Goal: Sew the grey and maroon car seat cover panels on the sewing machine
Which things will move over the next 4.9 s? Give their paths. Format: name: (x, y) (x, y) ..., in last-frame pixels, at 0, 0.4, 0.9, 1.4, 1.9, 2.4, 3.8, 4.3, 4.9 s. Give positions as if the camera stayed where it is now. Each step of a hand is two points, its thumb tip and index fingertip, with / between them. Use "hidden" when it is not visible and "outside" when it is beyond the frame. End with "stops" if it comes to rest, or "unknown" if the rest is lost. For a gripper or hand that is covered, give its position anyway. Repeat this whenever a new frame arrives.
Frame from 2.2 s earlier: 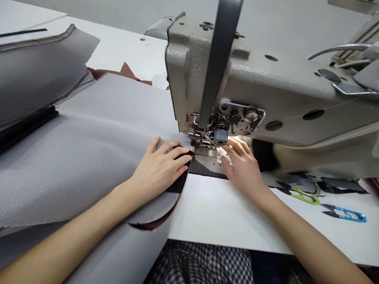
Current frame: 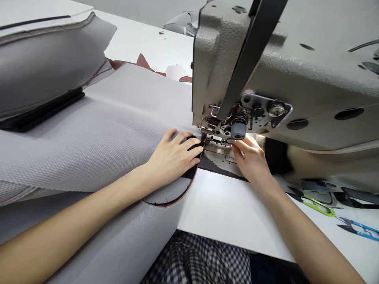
grey and maroon car seat cover: (104, 148) (109, 146) (108, 146) (106, 144) (108, 149) (110, 144) (59, 177) (50, 182) (86, 146)
left hand: (198, 157)/(201, 150) (198, 154)/(202, 147) (199, 153)/(200, 149) (199, 168)/(202, 153) (193, 168)/(194, 160) (196, 157)/(197, 164) unknown
right hand: (235, 145)/(228, 149) (237, 148)/(227, 148) (232, 151)/(223, 146) (217, 160)/(206, 158) (219, 161)/(208, 159) (199, 175)/(191, 170) (199, 181)/(193, 180) (202, 213)/(196, 224) (196, 217)/(184, 208)

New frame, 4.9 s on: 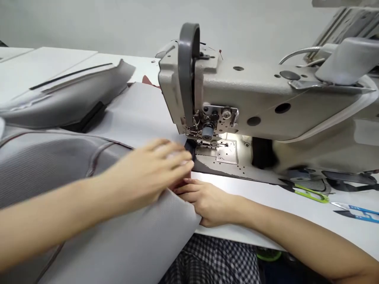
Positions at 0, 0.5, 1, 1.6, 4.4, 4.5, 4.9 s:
grey and maroon car seat cover: (95, 162) (119, 159) (120, 159) (118, 156) (97, 160) (102, 164) (108, 155)
left hand: (169, 165)/(183, 154) (178, 169)/(186, 167) (180, 169)/(184, 168) (186, 162)/(186, 163) unknown
right hand: (192, 217)/(181, 210) (187, 210)/(173, 205) (188, 203)/(176, 199) (196, 190)/(180, 188) (177, 192)/(181, 186) (180, 196)/(179, 183) (180, 188)/(181, 185)

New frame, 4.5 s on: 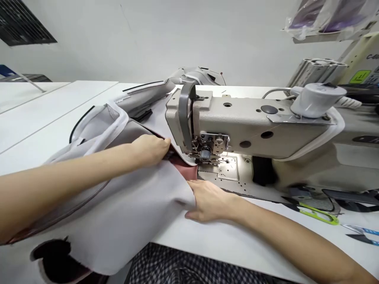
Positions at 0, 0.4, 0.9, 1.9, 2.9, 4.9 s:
grey and maroon car seat cover: (118, 181) (123, 173) (124, 156) (128, 163) (130, 162) (106, 160)
right hand: (184, 213)/(184, 200) (185, 205)/(186, 201) (186, 205)/(187, 198) (192, 189)/(183, 186) (190, 193)/(188, 196) (153, 256)/(160, 241)

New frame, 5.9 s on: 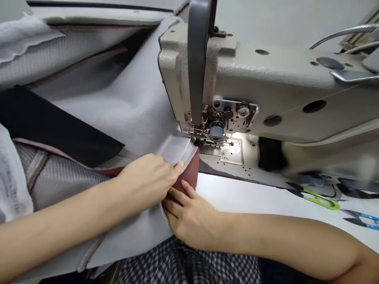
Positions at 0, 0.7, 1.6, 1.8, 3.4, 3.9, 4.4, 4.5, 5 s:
grey and maroon car seat cover: (95, 134) (93, 136) (107, 140) (109, 137) (118, 121) (119, 119) (104, 130) (94, 131) hidden
left hand: (161, 177)/(179, 165) (169, 177)/(180, 168) (175, 176)/(186, 170) (179, 167)/(187, 163) unknown
right hand: (169, 221)/(159, 206) (172, 218)/(162, 205) (162, 206)/(157, 202) (165, 197)/(164, 195) (182, 182)/(177, 180) (187, 169)/(182, 174) (183, 173)/(180, 174) (182, 172)/(177, 166) unknown

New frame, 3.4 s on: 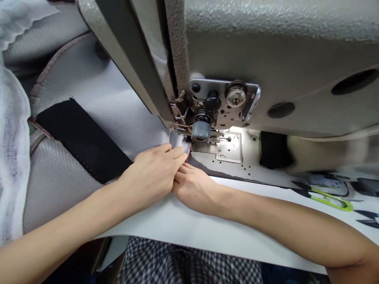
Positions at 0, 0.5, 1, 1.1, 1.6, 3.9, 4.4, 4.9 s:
grey and maroon car seat cover: (83, 118) (82, 117) (67, 130) (46, 134) hidden hidden hidden hidden
right hand: (172, 186)/(167, 183) (178, 170)/(173, 176) (172, 176)/(170, 176) (170, 176)/(165, 168) unknown

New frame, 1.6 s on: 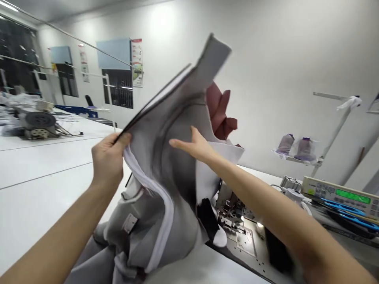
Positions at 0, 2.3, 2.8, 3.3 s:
grey and maroon car seat cover: (163, 170) hidden (151, 214) (155, 237)
right hand: (173, 141)/(193, 126) (232, 180)/(218, 151) (260, 99)/(254, 111) (186, 185)/(194, 187)

